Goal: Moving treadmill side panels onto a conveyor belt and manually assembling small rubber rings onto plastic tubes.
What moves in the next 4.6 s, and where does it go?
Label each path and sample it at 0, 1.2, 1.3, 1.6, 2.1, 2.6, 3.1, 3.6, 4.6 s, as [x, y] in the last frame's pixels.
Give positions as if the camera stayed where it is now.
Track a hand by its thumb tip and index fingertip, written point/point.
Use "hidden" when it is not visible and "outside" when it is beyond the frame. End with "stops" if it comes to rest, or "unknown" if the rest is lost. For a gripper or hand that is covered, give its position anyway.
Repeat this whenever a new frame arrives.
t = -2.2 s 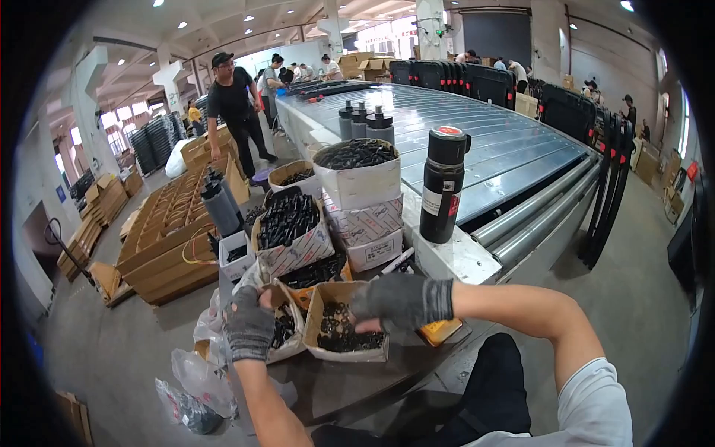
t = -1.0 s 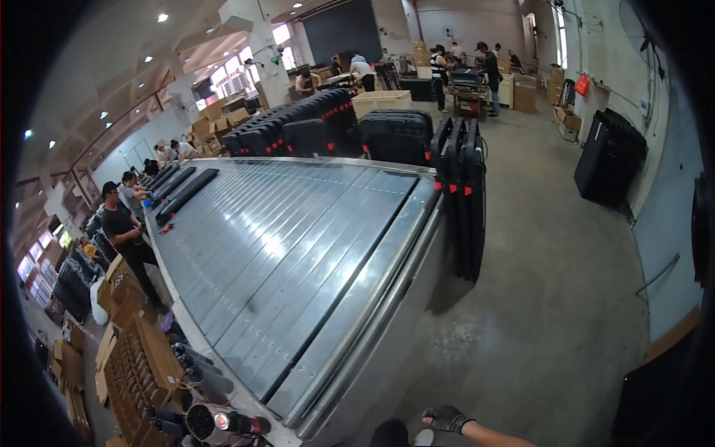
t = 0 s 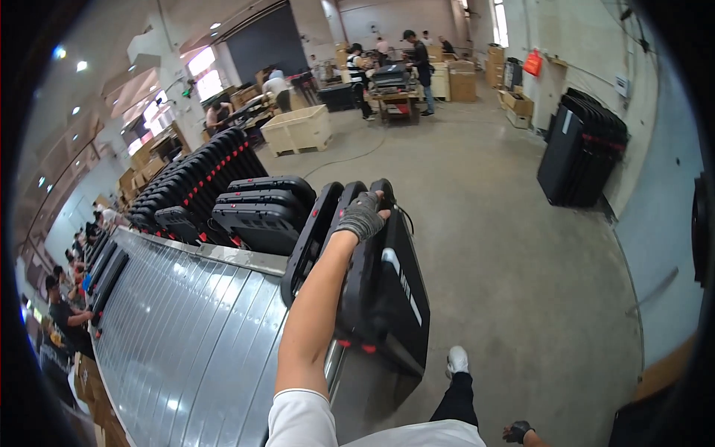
black treadmill deck with MY-HI logo: [393, 279] [401, 385] [397, 388] [382, 419] outside outside outside [289, 444] [209, 392]
left hand: [388, 212]/[379, 191] [369, 408]/[358, 372] [362, 421]/[349, 391] outside outside unknown
right hand: [508, 434]/[507, 435] [421, 398]/[413, 394] [416, 409]/[407, 404] [423, 402]/[416, 392] [430, 390]/[424, 386] outside [205, 417]/[204, 408] [340, 430]/[346, 438] [208, 375]/[211, 380]

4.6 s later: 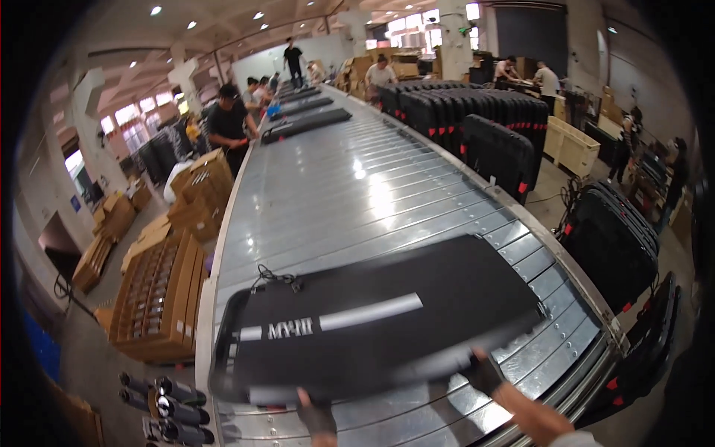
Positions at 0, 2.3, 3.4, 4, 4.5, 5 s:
black treadmill deck with MY-HI logo: [378, 322] [324, 177] stops
black treadmill deck with white stripe: [646, 355] [645, 383] outside outside outside outside
left hand: [294, 391]/[300, 379] [678, 318]/[676, 312] unknown
right hand: [470, 343]/[460, 347] outside outside/[575, 446] outside/[562, 439] outside outside/[531, 435]

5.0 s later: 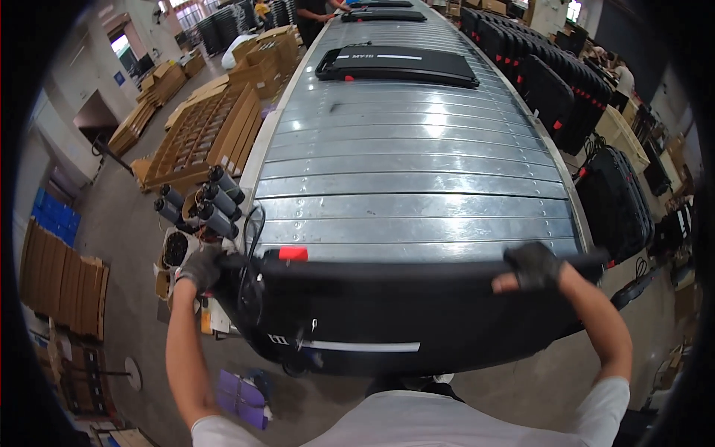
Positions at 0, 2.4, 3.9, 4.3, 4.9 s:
black treadmill deck with white stripe: [408, 313] [428, 184] stops
black treadmill deck with blue wire: [628, 293] [628, 293] [642, 339] [654, 338] [629, 379]
left hand: [220, 265]/[223, 255] [371, 303]/[372, 305] [649, 278]/[654, 264] [650, 279]/[648, 273] [634, 364]/[645, 350]
right hand: [495, 292]/[514, 267] [464, 309]/[458, 319] outside outside [612, 365]/[607, 359]

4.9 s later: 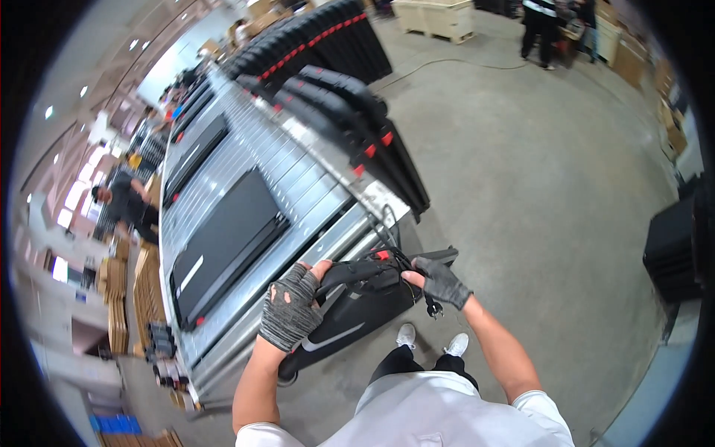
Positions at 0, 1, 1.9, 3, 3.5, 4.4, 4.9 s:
black treadmill deck with blue wire: [363, 307] [310, 353] [309, 364] [254, 350] [262, 336] [249, 309] [240, 315]
left hand: [310, 296]/[328, 261] [235, 384]/[232, 372] [250, 405]/[247, 398] [272, 407]/[290, 405] [255, 400]/[267, 390] [239, 364]/[255, 361] [258, 377]/[266, 376]
right hand: [404, 278]/[407, 270] [271, 399]/[267, 393] [382, 331]/[379, 324] [242, 301]/[256, 284] [314, 357]/[331, 370] [322, 281]/[323, 285] [278, 379]/[282, 380]

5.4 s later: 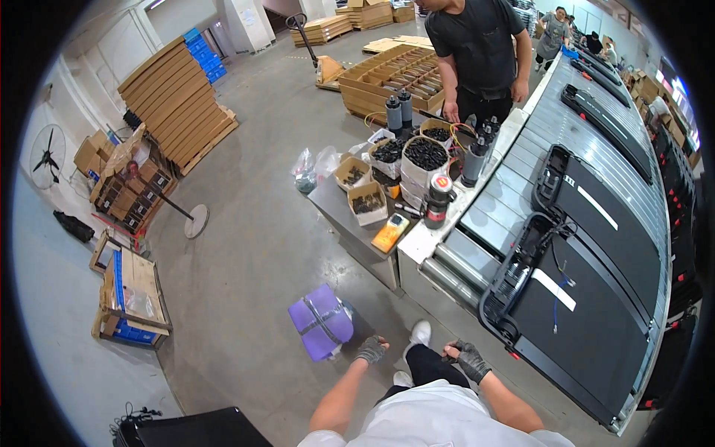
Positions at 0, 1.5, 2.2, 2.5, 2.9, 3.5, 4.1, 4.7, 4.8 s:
small black tube: hidden hidden hidden hidden hidden hidden [357, 163] [355, 174] [352, 177]
left hand: [388, 345]/[384, 342] [351, 187]/[355, 184] [356, 195]/[363, 195] [358, 192]/[363, 192] [358, 188]/[363, 187] [359, 188]/[363, 188] [360, 168]/[363, 165] [354, 176]/[358, 173] [353, 179]/[357, 175]
right hand: [448, 348]/[445, 350] [350, 213]/[352, 216] [366, 213]/[370, 211] [364, 217]/[364, 215] [370, 208]/[370, 206] [364, 210]/[362, 213] [372, 200]/[371, 200] [367, 192]/[370, 184] [357, 184]/[362, 177]

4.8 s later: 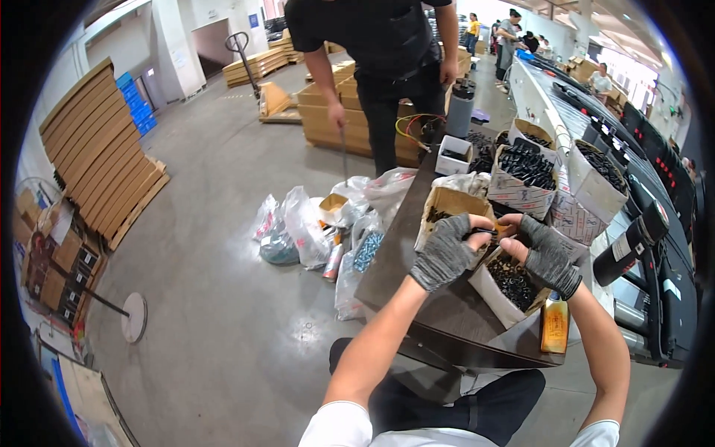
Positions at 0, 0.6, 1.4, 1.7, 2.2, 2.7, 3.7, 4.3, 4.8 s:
small black tube: [483, 231] [479, 218] [506, 222] [452, 184] [472, 201] [490, 222] [509, 237] stops
small black rubber ring: [498, 237] [515, 221] hidden hidden hidden hidden [523, 249] stops
left hand: [489, 235]/[492, 226] [481, 221]/[484, 215] [500, 229]/[501, 216] [453, 190]/[450, 179] [470, 204]/[468, 194] [485, 226]/[486, 215] [504, 239]/[506, 231] stops
right hand: [507, 246]/[506, 228] [518, 230]/[512, 223] [518, 226]/[519, 218] [511, 284]/[509, 266] [514, 282]/[507, 273] [525, 248]/[509, 251] [532, 250]/[520, 249] [536, 253]/[523, 246] [531, 259]/[515, 249]

